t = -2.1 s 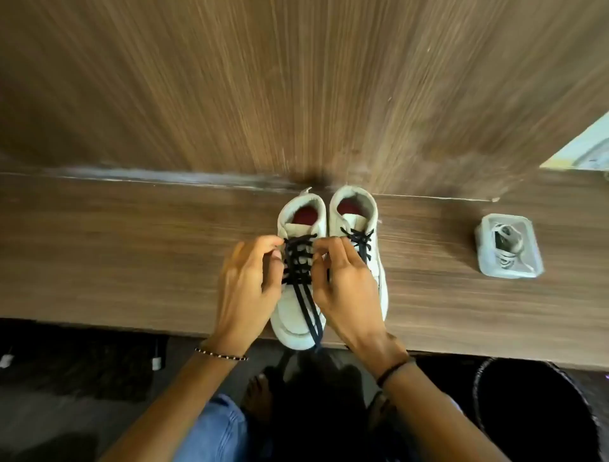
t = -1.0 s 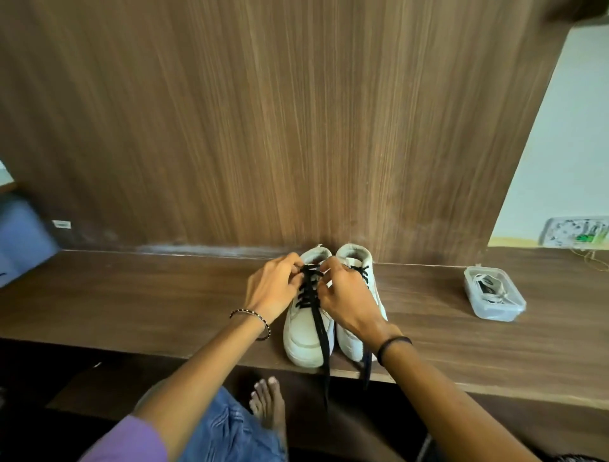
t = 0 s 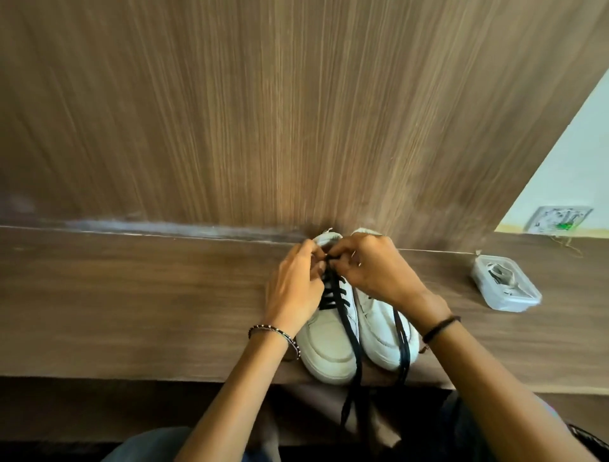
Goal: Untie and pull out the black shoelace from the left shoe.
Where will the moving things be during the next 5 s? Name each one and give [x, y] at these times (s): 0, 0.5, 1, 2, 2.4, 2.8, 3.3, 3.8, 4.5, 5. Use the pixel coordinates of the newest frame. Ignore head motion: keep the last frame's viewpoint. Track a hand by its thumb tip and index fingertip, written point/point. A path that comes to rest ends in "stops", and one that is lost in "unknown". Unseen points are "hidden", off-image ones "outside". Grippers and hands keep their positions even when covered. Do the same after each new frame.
left hand: [318, 262]/[323, 258] [328, 260]/[324, 261] [321, 246]/[324, 250] [223, 232]/[239, 224] [239, 248]/[232, 213] [307, 239]/[314, 241] [298, 263]/[322, 245] [305, 252]/[321, 248] [316, 251]/[320, 251] [310, 248]/[318, 249]
right hand: [336, 261]/[329, 258] [349, 252]/[350, 250] [360, 231]/[349, 242] [431, 217]/[413, 216] [406, 223]/[393, 214] [343, 247]/[338, 248] [327, 265]/[324, 266] [341, 255]/[333, 256] [339, 264]/[330, 260] [323, 260]/[319, 246]

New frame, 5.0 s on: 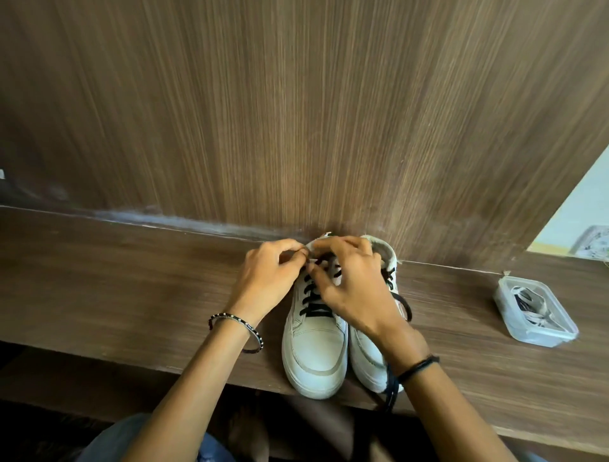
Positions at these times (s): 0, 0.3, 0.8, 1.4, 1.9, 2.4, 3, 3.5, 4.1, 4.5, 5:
black shoelace: [313, 295] [314, 295] [320, 288] [317, 293] [318, 290] [315, 294] [325, 284] [314, 297] [316, 297] [329, 298] [326, 298]
left hand: [302, 249]/[311, 252] [303, 246]/[313, 251] [315, 248]/[310, 255] [313, 249]/[312, 253] [310, 248]/[311, 253] [310, 248]/[311, 252] [310, 248]/[311, 252] [309, 248]/[312, 251] [306, 245]/[314, 251] [325, 252]/[332, 250] [320, 253]/[324, 257]
right hand: [313, 263]/[312, 248] [315, 263]/[314, 262] [344, 244]/[346, 247] [316, 261]/[316, 256] [346, 235]/[342, 246] [316, 260]/[318, 259] [374, 219]/[359, 238] [315, 266]/[316, 265] [339, 253]/[341, 257] [353, 237]/[351, 266] [360, 269]/[332, 253]

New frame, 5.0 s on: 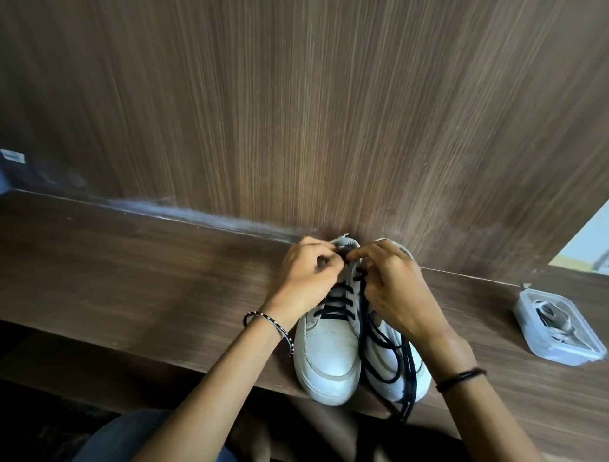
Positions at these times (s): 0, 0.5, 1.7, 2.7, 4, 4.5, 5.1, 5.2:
black shoelace: [343, 300] [347, 302] [341, 303] [340, 303] [330, 297] [329, 301] [324, 307] [324, 306]
left hand: [337, 254]/[341, 257] [349, 262]/[343, 265] [344, 261]/[351, 236] [320, 270]/[338, 269] [288, 217]/[290, 223] [305, 221]/[301, 236] [338, 255]/[332, 259] [332, 259]/[331, 261]
right hand: [378, 272]/[350, 254] [378, 272]/[350, 257] [375, 268]/[351, 258] [373, 267]/[351, 259] [379, 269]/[351, 260] [361, 265]/[346, 264] [331, 287]/[330, 280] [338, 280]/[340, 277]

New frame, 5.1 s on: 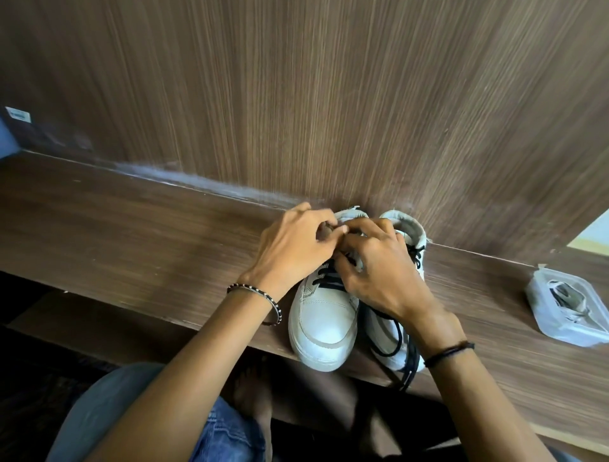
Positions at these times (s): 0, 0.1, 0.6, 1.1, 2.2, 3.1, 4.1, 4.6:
black shoelace: [329, 276] [329, 275] [334, 270] [342, 264] [343, 266] [333, 267] [328, 269] [340, 262]
left hand: [346, 224]/[339, 228] [340, 228]/[339, 230] [325, 222]/[335, 218] [327, 223]/[334, 218] [331, 224]/[335, 219] [324, 222]/[332, 220] [323, 226]/[330, 222] [320, 225]/[327, 221]
right hand: [337, 256]/[337, 250] [345, 249]/[347, 247] [335, 238]/[334, 236] [397, 210]/[390, 213] [395, 221]/[432, 210] [354, 242]/[350, 247] [338, 240]/[335, 241] [430, 192]/[430, 196]

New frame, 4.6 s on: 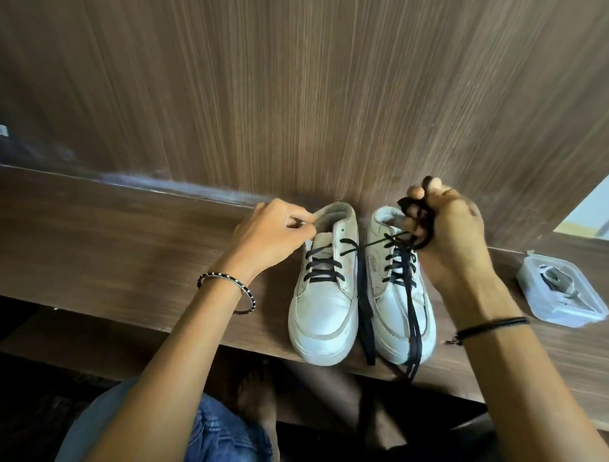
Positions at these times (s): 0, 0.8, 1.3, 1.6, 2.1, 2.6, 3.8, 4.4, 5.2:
black shoelace: [338, 261] [349, 278] [345, 276] [345, 276] [342, 274] stops
left hand: [315, 225]/[322, 220] [346, 248]/[342, 248] [332, 233]/[341, 233] [346, 246]/[350, 233] [340, 227]/[347, 225] [344, 213]/[346, 220] [329, 210]/[336, 209] [351, 244]/[353, 242] [322, 204]/[330, 206]
right hand: [422, 187]/[423, 191] [358, 218]/[360, 224] [363, 230]/[354, 221] stops

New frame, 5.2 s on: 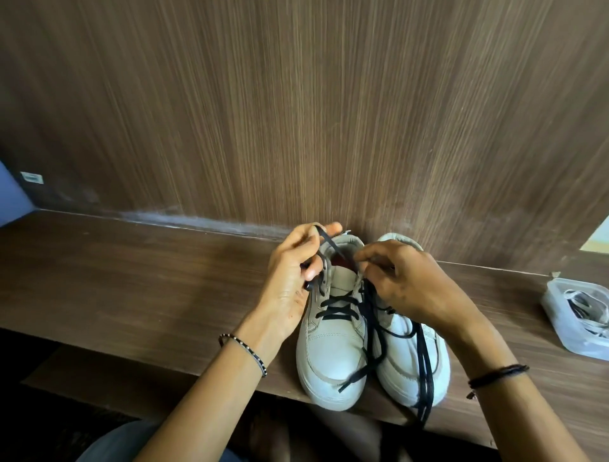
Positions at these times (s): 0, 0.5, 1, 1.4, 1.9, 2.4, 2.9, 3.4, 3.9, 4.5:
white sneaker: [334, 324] [333, 325] [325, 319] [307, 317] [304, 317] [296, 309] [298, 310] [300, 307] [304, 308] [294, 306]
black shoelace: [343, 305] [352, 308] [330, 301] [310, 299] [315, 299] [301, 292] [307, 293] [317, 294] [315, 299] [297, 292]
left hand: [320, 236]/[328, 238] [350, 270]/[348, 276] [303, 227]/[311, 236] [294, 218]/[296, 244] [315, 262]/[321, 263] [291, 226]/[299, 238] [321, 254]/[304, 264] [326, 271]/[313, 285] [312, 259]/[303, 268] [294, 243]/[280, 270]
right hand: [366, 260]/[354, 254] [364, 262]/[352, 255] [351, 260]/[342, 255] [355, 276]/[322, 254] [358, 282]/[323, 256] [362, 282]/[326, 258] [361, 276]/[334, 257] [362, 265]/[345, 259] [356, 269]/[342, 258] [299, 290]/[307, 293]

